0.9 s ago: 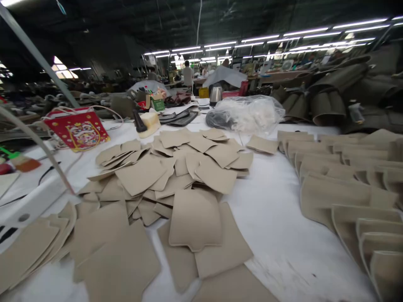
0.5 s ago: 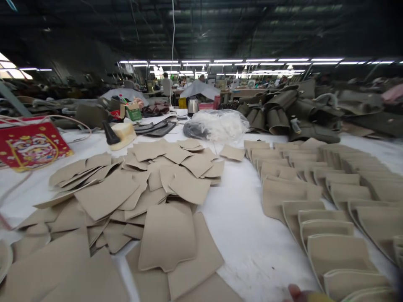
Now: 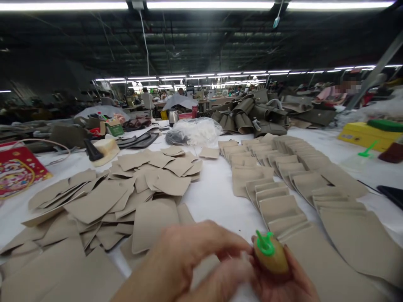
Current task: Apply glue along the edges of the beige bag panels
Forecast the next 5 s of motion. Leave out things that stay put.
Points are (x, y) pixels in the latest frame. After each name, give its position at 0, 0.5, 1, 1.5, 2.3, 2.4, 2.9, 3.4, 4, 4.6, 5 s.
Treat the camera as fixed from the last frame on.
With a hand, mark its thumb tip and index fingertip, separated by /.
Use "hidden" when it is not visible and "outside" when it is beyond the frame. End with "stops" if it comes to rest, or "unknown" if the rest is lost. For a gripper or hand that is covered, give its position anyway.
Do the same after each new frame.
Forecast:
amber glue bottle with green nozzle: (272, 255) (287, 278) outside (314, 292) (287, 295) (279, 290) (274, 286) (273, 280) (273, 279) outside outside
beige bag panel: (192, 273) (185, 272) (184, 269) (187, 268) (188, 270) (189, 268) (189, 270) (189, 271) (189, 269) (188, 271) (188, 272)
left hand: (222, 248)/(223, 249) outside/(209, 291) outside/(211, 290) outside/(211, 279) (203, 286)/(220, 271) (204, 287)/(221, 269) (205, 288)/(222, 280) (206, 289)/(217, 285) (205, 287)/(219, 267) (205, 289)/(215, 264) (204, 290)/(215, 266)
right hand: (282, 248)/(262, 241) (308, 276)/(289, 258) outside/(312, 266) (306, 297)/(303, 256) outside/(280, 258) (268, 300)/(273, 258) (263, 293)/(268, 258) (265, 289)/(269, 254) (264, 290)/(268, 253) outside/(264, 279) outside/(268, 280)

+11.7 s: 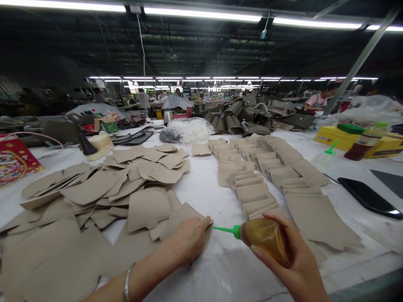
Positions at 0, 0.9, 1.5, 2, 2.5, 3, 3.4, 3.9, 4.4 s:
amber glue bottle with green nozzle: (263, 239) (247, 235) (252, 231) (249, 244) (248, 250) (248, 256) (251, 251) (251, 246) (252, 244)
right hand: (255, 241)/(265, 217) (238, 237)/(245, 216) (244, 234)/(252, 214) (243, 242)/(248, 222) (242, 254)/(248, 231) (243, 258)/(248, 235) (245, 256)/(252, 234) (246, 251)/(253, 230) (244, 247)/(252, 227)

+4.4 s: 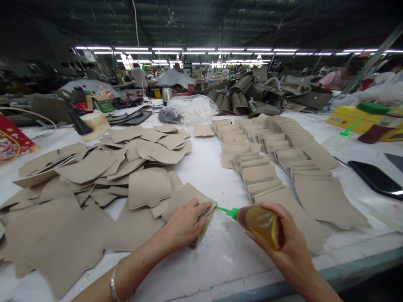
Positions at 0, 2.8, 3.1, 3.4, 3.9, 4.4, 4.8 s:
amber glue bottle with green nozzle: (259, 224) hidden (269, 212) (289, 229) (289, 235) (265, 224) (258, 223)
beige bag panel: (190, 208) (204, 130) stops
beige bag panel: hidden (172, 200) (186, 217) (187, 228) (182, 218) (185, 214) (186, 214)
beige bag panel: (164, 154) (167, 157) (180, 169) stops
left hand: (205, 214)/(215, 206) (195, 166)/(193, 165) (193, 238)/(199, 233) (192, 259)/(198, 240) (194, 226)/(204, 225) (206, 216)/(211, 209) (205, 217)/(212, 205)

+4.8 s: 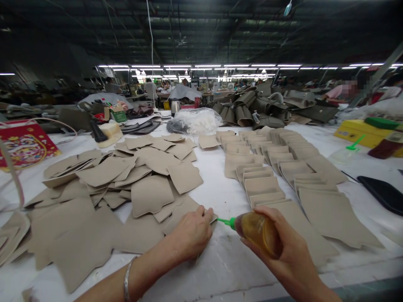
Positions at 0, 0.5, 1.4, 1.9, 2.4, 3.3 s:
amber glue bottle with green nozzle: (257, 232) (257, 229) (255, 242) (255, 247) (251, 257) (252, 259)
left hand: (207, 224)/(214, 213) (205, 227)/(214, 224) (207, 227)/(215, 221) stops
right hand: (246, 235)/(254, 213) (248, 231)/(256, 210) (249, 245)/(254, 222) (248, 256)/(254, 231) (247, 260)/(252, 233) (248, 262)/(252, 233)

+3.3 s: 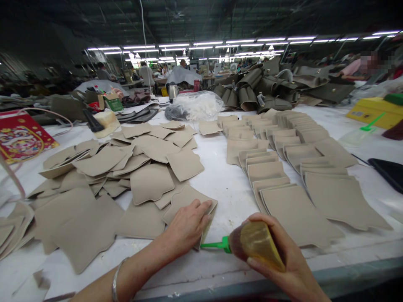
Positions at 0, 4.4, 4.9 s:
amber glue bottle with green nozzle: (254, 243) (290, 219) (301, 225)
beige bag panel: (191, 211) (214, 135) (214, 135)
beige bag panel: hidden (214, 206) (192, 227)
right hand: (250, 246)/(255, 218) (314, 215)/(288, 202) (313, 227)/(299, 205)

